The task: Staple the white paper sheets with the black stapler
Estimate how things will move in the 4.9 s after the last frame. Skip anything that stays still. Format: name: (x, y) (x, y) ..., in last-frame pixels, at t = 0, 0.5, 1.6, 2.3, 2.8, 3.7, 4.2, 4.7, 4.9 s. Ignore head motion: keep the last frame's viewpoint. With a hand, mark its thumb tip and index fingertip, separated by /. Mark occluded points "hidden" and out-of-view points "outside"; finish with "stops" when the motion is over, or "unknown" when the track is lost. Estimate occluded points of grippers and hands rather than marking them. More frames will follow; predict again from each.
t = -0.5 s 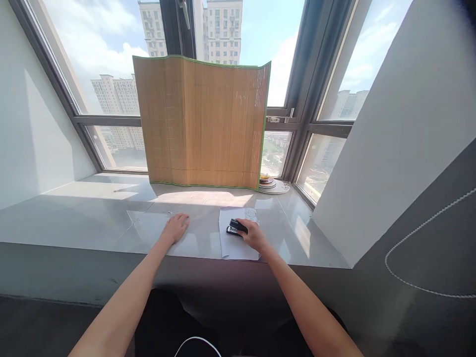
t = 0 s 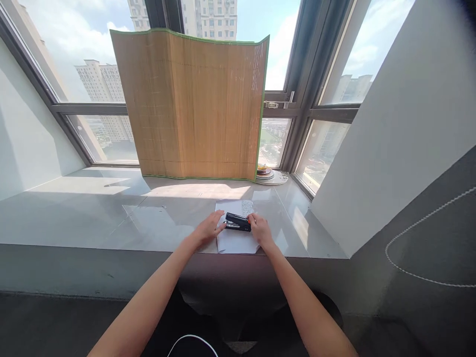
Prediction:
short strip of staples: hidden hidden hidden (208, 219) (259, 198) hidden hidden hidden hidden
left hand: (225, 225)/(225, 216) (227, 233)/(224, 215) (205, 212)/(209, 205) (197, 211)/(212, 205) (196, 211)/(208, 209) (206, 203)/(208, 207) (201, 196)/(202, 195) stops
right hand: (251, 217)/(246, 223) (252, 218)/(248, 223) (239, 224)/(235, 217) (207, 220)/(206, 218) (257, 199)/(256, 198) (295, 197)/(293, 196) (289, 191)/(290, 191) (288, 191)/(290, 188) (286, 191)/(287, 191)

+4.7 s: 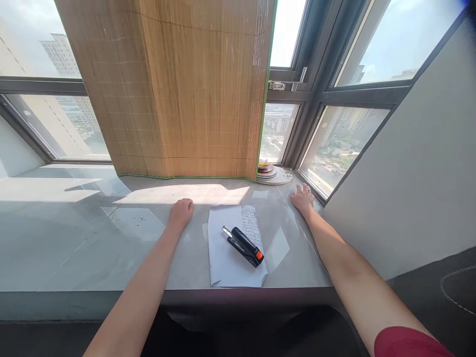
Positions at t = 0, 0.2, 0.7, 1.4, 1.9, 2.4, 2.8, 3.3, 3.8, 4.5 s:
black stapler with orange button: (245, 246) (245, 246) (245, 246) (245, 246) (243, 245) (243, 239) (243, 240) (252, 235) (241, 249) (281, 234)
left hand: (194, 204)/(193, 205) (192, 203)/(191, 203) (190, 201)/(195, 199) (217, 227)/(214, 230) (227, 238)/(226, 227) (229, 240)/(229, 231) (229, 242)/(226, 239) (230, 245)/(230, 242) (231, 252)/(231, 236) (231, 242)/(231, 234)
right hand: (294, 193)/(295, 188) (291, 192)/(291, 191) (273, 208)/(267, 208) (264, 215)/(260, 217) (248, 251)/(239, 236) (250, 245)/(241, 234) (250, 246)/(240, 235) (255, 238)/(250, 229) (239, 260)/(237, 244) (278, 237)/(276, 227)

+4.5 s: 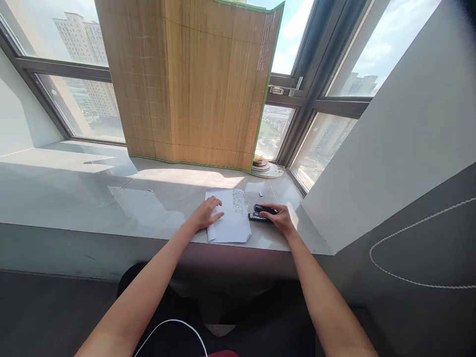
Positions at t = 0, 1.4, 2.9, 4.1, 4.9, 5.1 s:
black stapler with orange button: (263, 212) (254, 211) (253, 209) (243, 210) (256, 218) (256, 218)
white paper sheets: (228, 216) (223, 209) (249, 219) stops
left hand: (222, 213)/(223, 208) (246, 234)/(252, 225) (245, 236)/(250, 227) (171, 199)/(171, 196) (159, 202)/(160, 197) (159, 202)/(160, 197)
right hand: (260, 212)/(260, 206) (255, 210)/(249, 203) (247, 210)/(239, 205) (243, 211)/(245, 209) (282, 191)/(279, 190) (260, 187)/(258, 185)

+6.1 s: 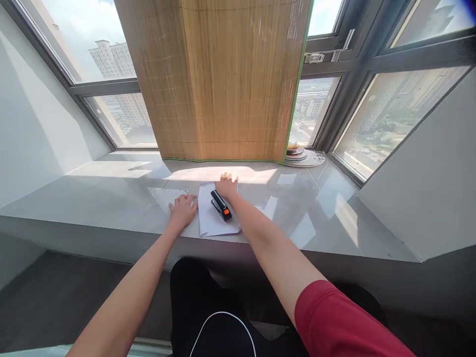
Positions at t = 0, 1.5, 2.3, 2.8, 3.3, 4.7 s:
black stapler with orange button: (221, 205) (221, 205) (221, 205) (258, 205) (262, 210) (230, 202)
white paper sheets: (219, 211) (260, 216) stops
left hand: (194, 203)/(196, 198) (191, 202)/(191, 196) (191, 201)/(191, 197) (190, 202)/(192, 200) (245, 210)/(251, 205) (209, 199)/(214, 196)

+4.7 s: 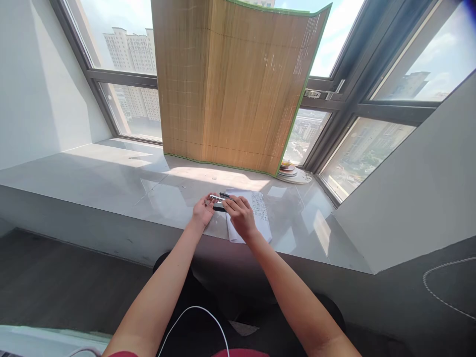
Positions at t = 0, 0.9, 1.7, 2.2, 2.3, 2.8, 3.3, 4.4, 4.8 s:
black stapler with orange button: (224, 202) (246, 216) (246, 216) (246, 216) (246, 216) (246, 216) (245, 212) (243, 214) (251, 211)
strip of staples: (183, 185) (183, 185) (183, 185) (211, 180) (215, 179) (218, 197) (228, 200) (234, 209) (237, 211)
left hand: (206, 197)/(211, 195) (239, 190)/(249, 190) (210, 204)/(204, 198) (216, 184)/(219, 179) (215, 186)/(220, 181) (214, 202)/(219, 202) (223, 204)/(228, 204) (229, 210)/(232, 210) (230, 211)/(235, 214)
right hand: (232, 207)/(222, 203) (245, 211)/(246, 206) (298, 196)/(299, 196) (292, 209)/(290, 211) (292, 209)/(290, 212) (277, 207)/(277, 212) (249, 222)/(246, 212) (249, 220)/(246, 212) (255, 214)/(254, 207)

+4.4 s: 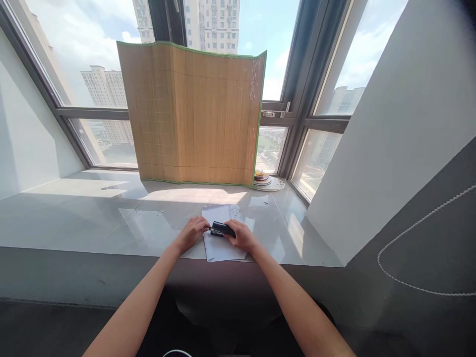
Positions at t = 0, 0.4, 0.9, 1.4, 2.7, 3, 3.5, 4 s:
black stapler with orange button: (222, 230) (230, 226) (227, 230) (223, 230) (255, 228) stops
left hand: (206, 229)/(209, 228) (206, 229)/(212, 231) (208, 230)/(209, 230) (209, 230)/(208, 229) (238, 254)/(248, 239) stops
right hand: (226, 236)/(223, 228) (230, 228)/(230, 222) (227, 230)/(226, 224) (223, 232)/(222, 226) (259, 229)/(249, 221) (258, 230)/(248, 223) (259, 232)/(247, 224) (259, 233)/(245, 226)

